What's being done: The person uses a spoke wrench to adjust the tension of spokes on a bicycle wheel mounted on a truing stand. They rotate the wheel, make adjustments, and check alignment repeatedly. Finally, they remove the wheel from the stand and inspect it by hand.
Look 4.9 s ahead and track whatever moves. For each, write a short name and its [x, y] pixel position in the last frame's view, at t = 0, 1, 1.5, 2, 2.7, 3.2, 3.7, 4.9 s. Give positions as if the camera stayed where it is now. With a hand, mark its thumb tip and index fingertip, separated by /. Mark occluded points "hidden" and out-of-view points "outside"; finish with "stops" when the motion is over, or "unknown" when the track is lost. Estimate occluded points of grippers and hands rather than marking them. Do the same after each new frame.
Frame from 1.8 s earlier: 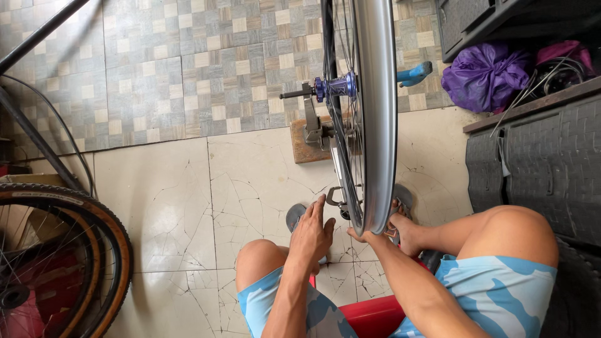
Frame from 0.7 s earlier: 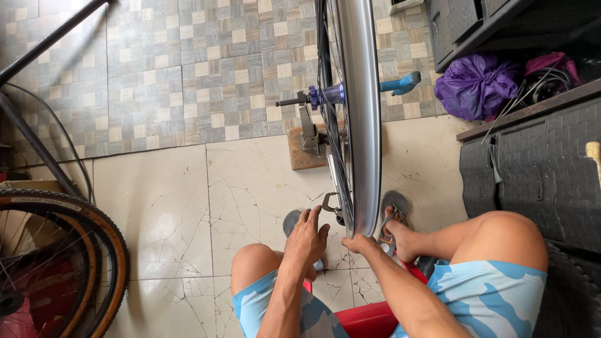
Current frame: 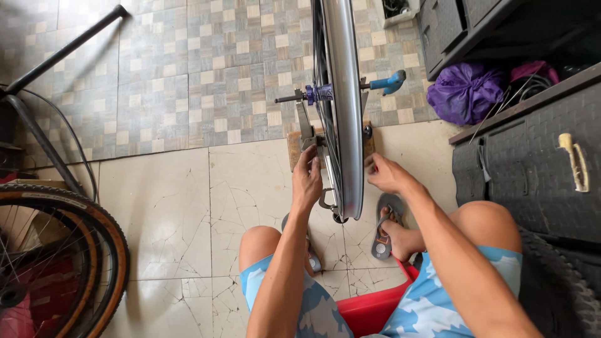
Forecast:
silver-rimmed bicycle wheel: [340, 99] [337, 96] [339, 97] [340, 96] [339, 93] [343, 94] [329, 98] [327, 96]
red spoke wrench: [370, 167] [367, 156] [368, 161] [371, 158] [371, 163] [361, 168] [353, 172] [350, 180]
left hand: [316, 157]/[314, 144] [322, 164]/[318, 156] [332, 143]/[310, 128] [329, 155]/[329, 146] [321, 151]/[323, 146] [327, 156]/[326, 148] [336, 169]/[334, 165] [341, 181]/[338, 181]
right hand: [372, 176]/[368, 165] [367, 159]/[368, 149] [363, 161]/[365, 159] [366, 160]/[366, 155] [366, 162]/[368, 158] [356, 166]/[360, 165] [352, 176]/[355, 175] [348, 186]/[349, 182]

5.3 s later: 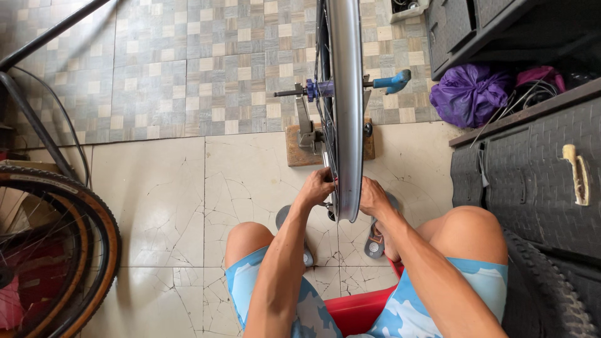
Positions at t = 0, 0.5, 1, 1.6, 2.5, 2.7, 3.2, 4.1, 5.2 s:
silver-rimmed bicycle wheel: [341, 97] [345, 94] [340, 95] [328, 97] [346, 97] [345, 96] [343, 97] [321, 98] [345, 97]
red spoke wrench: [336, 179] [336, 180] [342, 178] [350, 174] [339, 179] [339, 179] [337, 180] [345, 173] [334, 180]
left hand: [340, 182]/[334, 181] [342, 175]/[339, 180] [320, 161]/[319, 158] [338, 179]/[337, 180] [341, 177]/[335, 180] [343, 179]/[337, 180] [339, 179]/[336, 179] [335, 175]/[332, 170] [333, 170]/[329, 174]
right hand: [344, 188]/[342, 182] [344, 188]/[344, 178] [350, 179]/[349, 174] [350, 180]/[355, 179] [341, 188]/[342, 180] [343, 190]/[343, 183] [341, 190]/[348, 184] [347, 179]/[349, 179] [335, 182]/[325, 184]

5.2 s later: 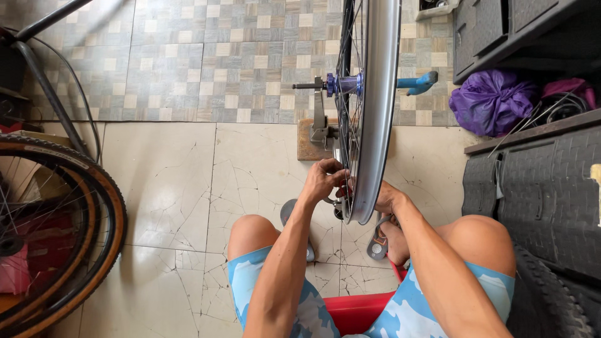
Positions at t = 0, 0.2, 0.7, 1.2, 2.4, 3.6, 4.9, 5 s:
silver-rimmed bicycle wheel: [367, 96] [367, 95] [372, 96] [374, 95] [354, 96] [362, 95] [367, 92] [366, 94]
left hand: [348, 170]/[343, 173] [346, 170]/[340, 173] [345, 167]/[341, 169] [346, 163]/[339, 158] [348, 169]/[347, 163] [350, 168]/[347, 164] [352, 164]/[341, 151] [350, 162]/[339, 150]
right hand: [349, 183]/[338, 184] [348, 182]/[340, 184] [340, 182]/[339, 177] [354, 175]/[353, 171] [352, 182]/[349, 184] [347, 177]/[341, 180] [372, 163]/[373, 153] [378, 167]/[380, 154]

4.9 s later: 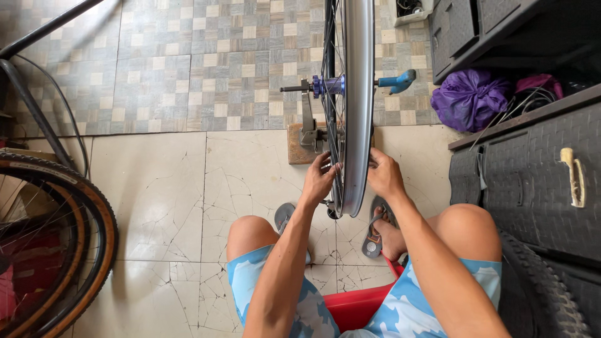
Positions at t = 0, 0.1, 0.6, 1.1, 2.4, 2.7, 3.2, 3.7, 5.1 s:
silver-rimmed bicycle wheel: [349, 94] [349, 96] [344, 104] [344, 102] [346, 105] [344, 100] [345, 107] [340, 109] [341, 98]
red spoke wrench: hidden hidden [383, 178] [374, 175] [374, 178] [383, 179] [378, 191] stops
left hand: [339, 163]/[328, 152] [337, 162]/[326, 152] [320, 139]/[318, 117] [330, 169]/[339, 153] [322, 166]/[323, 143] [328, 186]/[338, 175] [327, 202]/[337, 169] stops
right hand: [358, 160]/[359, 151] [364, 163]/[365, 151] [372, 187]/[379, 169] [364, 182]/[370, 169] [375, 164]/[365, 160] [389, 161]/[373, 159] [380, 172]/[369, 168] [375, 173]/[365, 171] [375, 174]/[364, 173]

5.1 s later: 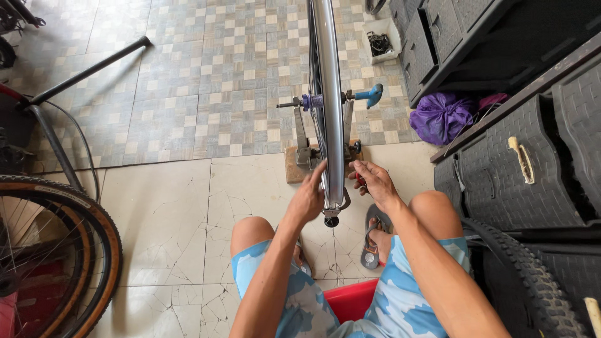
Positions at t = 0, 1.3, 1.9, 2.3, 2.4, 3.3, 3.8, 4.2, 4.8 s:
silver-rimmed bicycle wheel: [327, 103] [327, 103] [327, 102] [327, 102] [327, 102] [327, 102] [328, 104] [331, 105] [339, 108]
left hand: [317, 190]/[324, 158] [312, 185]/[314, 167] [313, 185]/[315, 168] [313, 186]/[315, 169] [313, 186]/[315, 169] [313, 187]/[316, 169] [315, 188]/[318, 171] [313, 184]/[316, 168] [308, 178]/[311, 161]

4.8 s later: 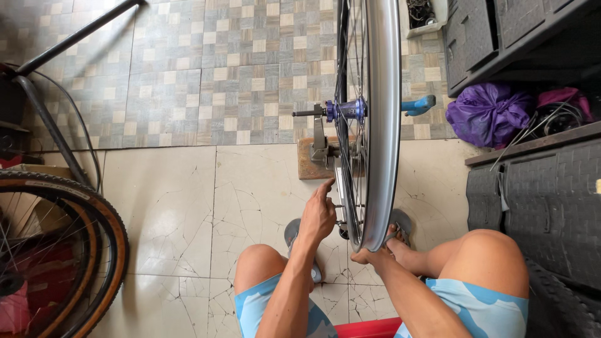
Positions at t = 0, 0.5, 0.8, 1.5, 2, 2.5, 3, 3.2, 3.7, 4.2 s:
silver-rimmed bicycle wheel: [369, 115] [367, 116] [367, 117] [367, 115] [358, 112] [355, 118] [358, 127] [359, 132] [358, 137] [351, 110]
left hand: [326, 200]/[331, 178] [329, 201]/[333, 178] [328, 201]/[333, 180] [328, 203]/[332, 181] [335, 199]/[339, 177] [341, 203]/[347, 190] [347, 195]/[350, 185] [348, 185]/[351, 180] [344, 145]/[348, 142] [339, 189]/[347, 195]
right hand: [355, 255]/[362, 250] [353, 256]/[360, 251] [354, 257]/[359, 252] [360, 260]/[361, 253] [383, 207]/[382, 193] [392, 215]/[387, 201] [392, 219]/[387, 203] stops

